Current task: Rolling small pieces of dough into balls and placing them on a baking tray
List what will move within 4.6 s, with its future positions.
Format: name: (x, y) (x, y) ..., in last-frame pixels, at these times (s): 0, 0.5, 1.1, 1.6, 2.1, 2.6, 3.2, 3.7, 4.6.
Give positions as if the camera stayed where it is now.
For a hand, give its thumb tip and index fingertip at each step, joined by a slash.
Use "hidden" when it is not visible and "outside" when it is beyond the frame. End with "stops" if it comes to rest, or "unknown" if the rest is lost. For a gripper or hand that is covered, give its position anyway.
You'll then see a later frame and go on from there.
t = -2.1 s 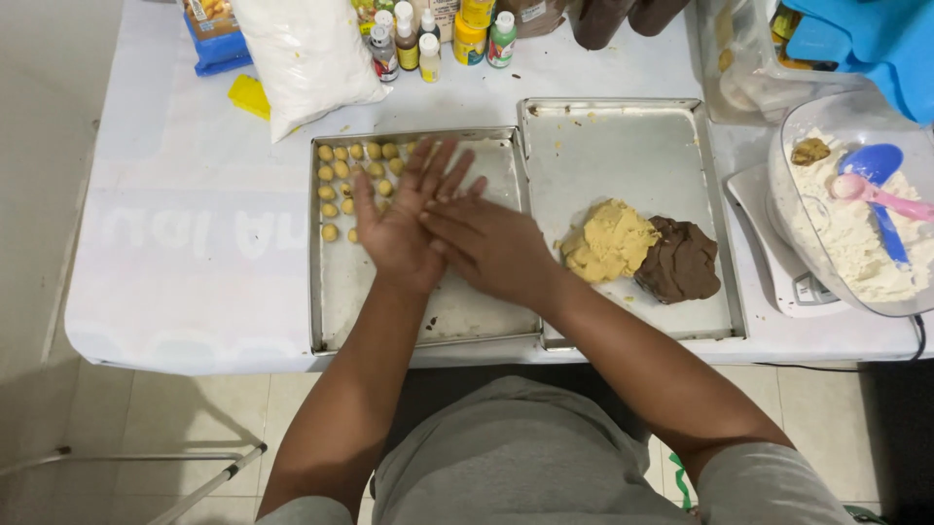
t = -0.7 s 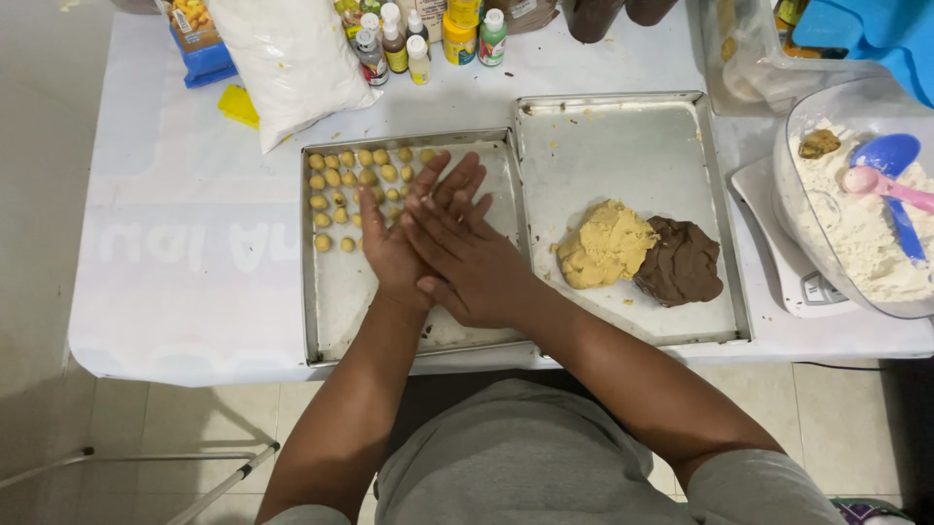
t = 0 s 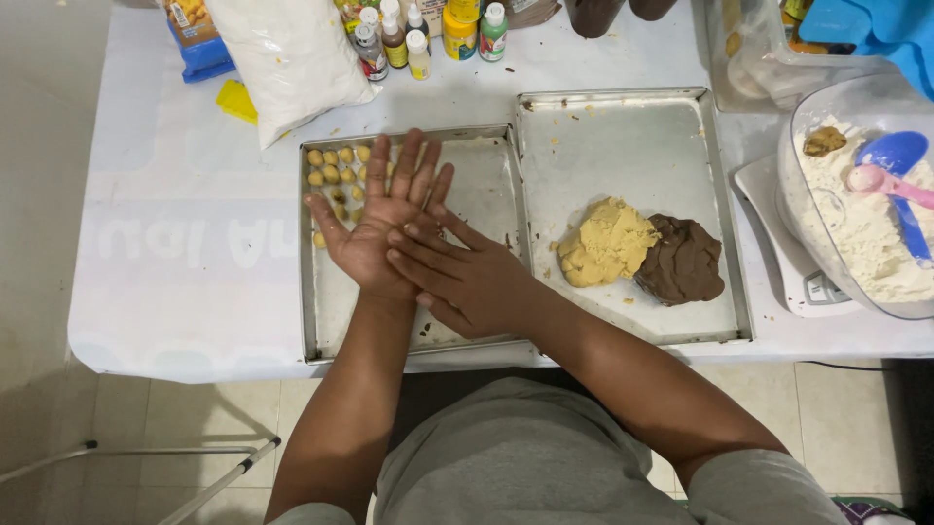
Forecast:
small yellow dough ball: hidden hidden hidden hidden hidden hidden (419, 249) (426, 259) (437, 275)
left hand: (310, 204)/(378, 133) (329, 198)/(409, 142) (328, 197)/(404, 140) (308, 201)/(381, 135) (311, 200)/(381, 136) (307, 201)/(380, 136) (308, 201)/(388, 138) (299, 202)/(376, 138) (305, 198)/(384, 143)
right hand: (416, 297)/(386, 256) (414, 288)/(390, 238) (416, 294)/(390, 244) (415, 295)/(388, 256) (415, 294)/(385, 252) (416, 292)/(389, 250) (424, 264)/(410, 240) (438, 257)/(439, 258) (569, 257)/(573, 238)

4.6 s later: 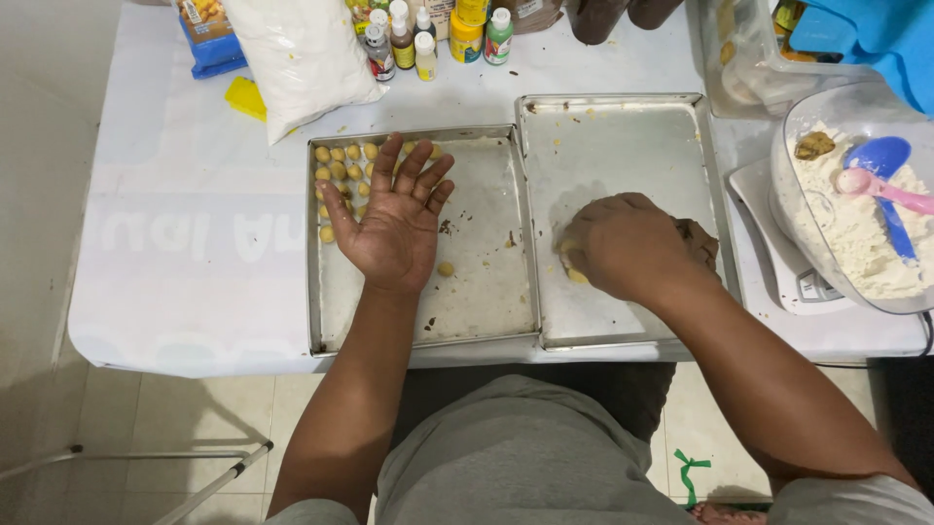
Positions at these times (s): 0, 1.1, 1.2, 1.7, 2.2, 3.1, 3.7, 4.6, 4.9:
left hand: (318, 189)/(396, 137) (319, 191)/(397, 140) (318, 190)/(396, 140) (319, 191)/(397, 138) (324, 188)/(399, 140) (357, 177)/(440, 147) (330, 184)/(403, 133) (309, 193)/(377, 135) (307, 196)/(369, 137)
right hand: (573, 253)/(576, 235) (600, 248)/(593, 238) (601, 249)/(594, 237) (599, 261)/(589, 251) (602, 256)/(601, 262) (423, 247)/(415, 219) (426, 264)/(411, 210) (422, 260)/(410, 214) (425, 280)/(400, 247)

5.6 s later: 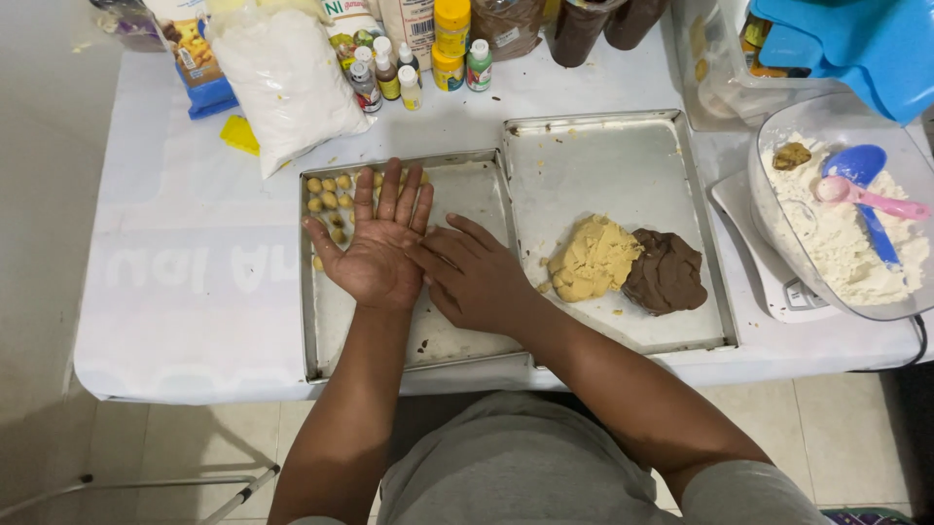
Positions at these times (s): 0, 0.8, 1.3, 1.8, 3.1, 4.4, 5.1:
left hand: (308, 225)/(365, 171) (321, 221)/(388, 171) (315, 220)/(381, 170) (318, 216)/(383, 171) (324, 220)/(391, 174) stops
right hand: (423, 271)/(402, 248) (418, 283)/(405, 240) (420, 281)/(400, 246) (415, 306)/(389, 274) (408, 299)/(386, 268) (564, 241)/(572, 211) (576, 241)/(589, 212)

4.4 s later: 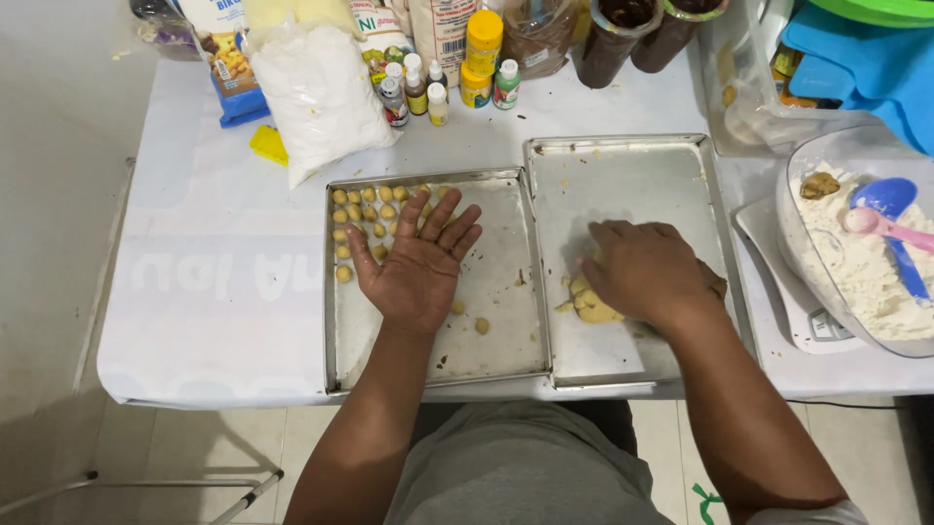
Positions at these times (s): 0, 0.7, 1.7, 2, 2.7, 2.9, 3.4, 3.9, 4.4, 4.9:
left hand: (347, 236)/(421, 192) (346, 235)/(423, 196) (346, 237)/(424, 199) (352, 236)/(428, 201) (360, 229)/(437, 205) (364, 226)/(441, 206) (368, 229)/(445, 197) (348, 224)/(427, 178) (320, 247)/(373, 194) (339, 243)/(392, 189)
right hand: (589, 263)/(596, 232) (602, 263)/(613, 234) (632, 236)/(624, 228) (634, 251)/(633, 237) (644, 257)/(641, 257) (647, 225)/(645, 233) (459, 275)/(441, 245) (414, 344)/(393, 277) (432, 343)/(405, 312) (424, 351)/(395, 320)

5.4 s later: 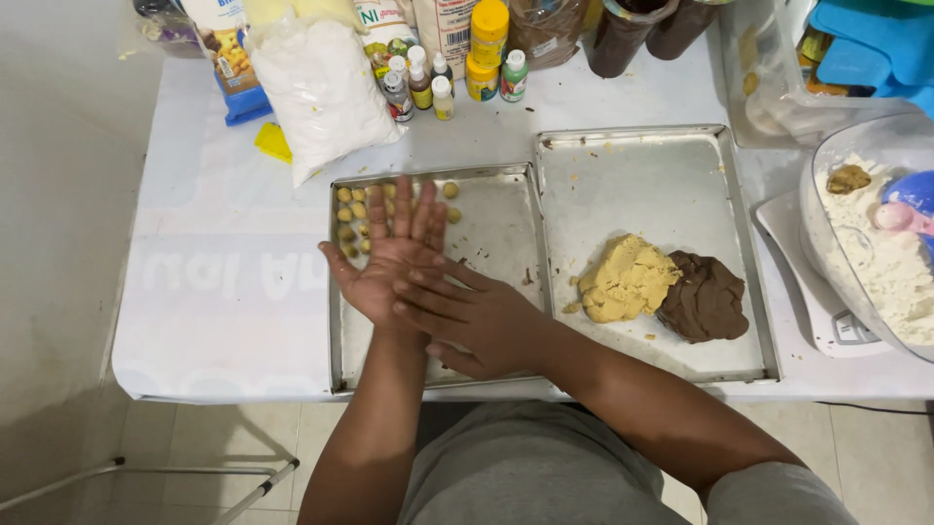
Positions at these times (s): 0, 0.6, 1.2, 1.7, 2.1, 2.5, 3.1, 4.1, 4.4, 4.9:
left hand: (324, 247)/(373, 186) (327, 246)/(384, 185) (334, 229)/(408, 171) (358, 234)/(427, 192) (348, 236)/(413, 188) (347, 236)/(419, 190) (329, 244)/(397, 188) (345, 237)/(427, 180) (351, 234)/(419, 184) (337, 237)/(405, 179)
right hand: (421, 346)/(392, 309) (438, 305)/(418, 260) (421, 345)/(393, 293) (418, 331)/(397, 278) (422, 324)/(400, 276) (426, 319)/(403, 272) (451, 297)/(431, 271) (442, 288)/(430, 234) (423, 327)/(399, 276) (440, 294)/(424, 245)

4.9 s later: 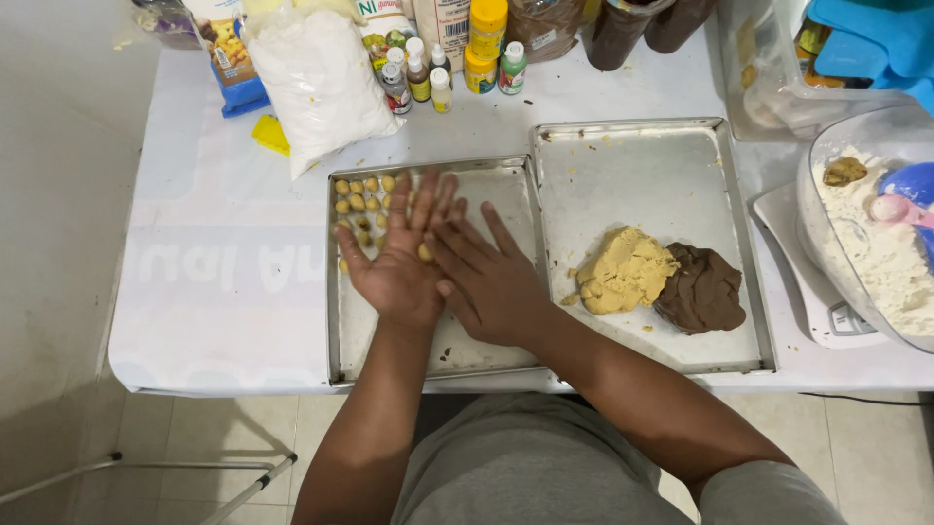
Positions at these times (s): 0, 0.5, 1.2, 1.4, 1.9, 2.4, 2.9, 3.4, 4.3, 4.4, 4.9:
small yellow dough ball: (425, 252) hidden hidden hidden (448, 248) stops
left hand: (335, 229)/(403, 171) (391, 216)/(474, 188) (340, 232)/(407, 183) (333, 236)/(392, 183) (334, 236)/(396, 184) (350, 227)/(413, 183) (351, 228)/(417, 187) stops
right hand: (438, 286)/(422, 237) (426, 306)/(405, 255) (440, 288)/(421, 242) (441, 290)/(420, 247) (512, 244)/(501, 210) (602, 248)/(605, 232) (615, 238)/(617, 224) (614, 237)/(619, 231) (615, 239)/(626, 233) (614, 240)/(627, 235) (636, 250)/(636, 234)

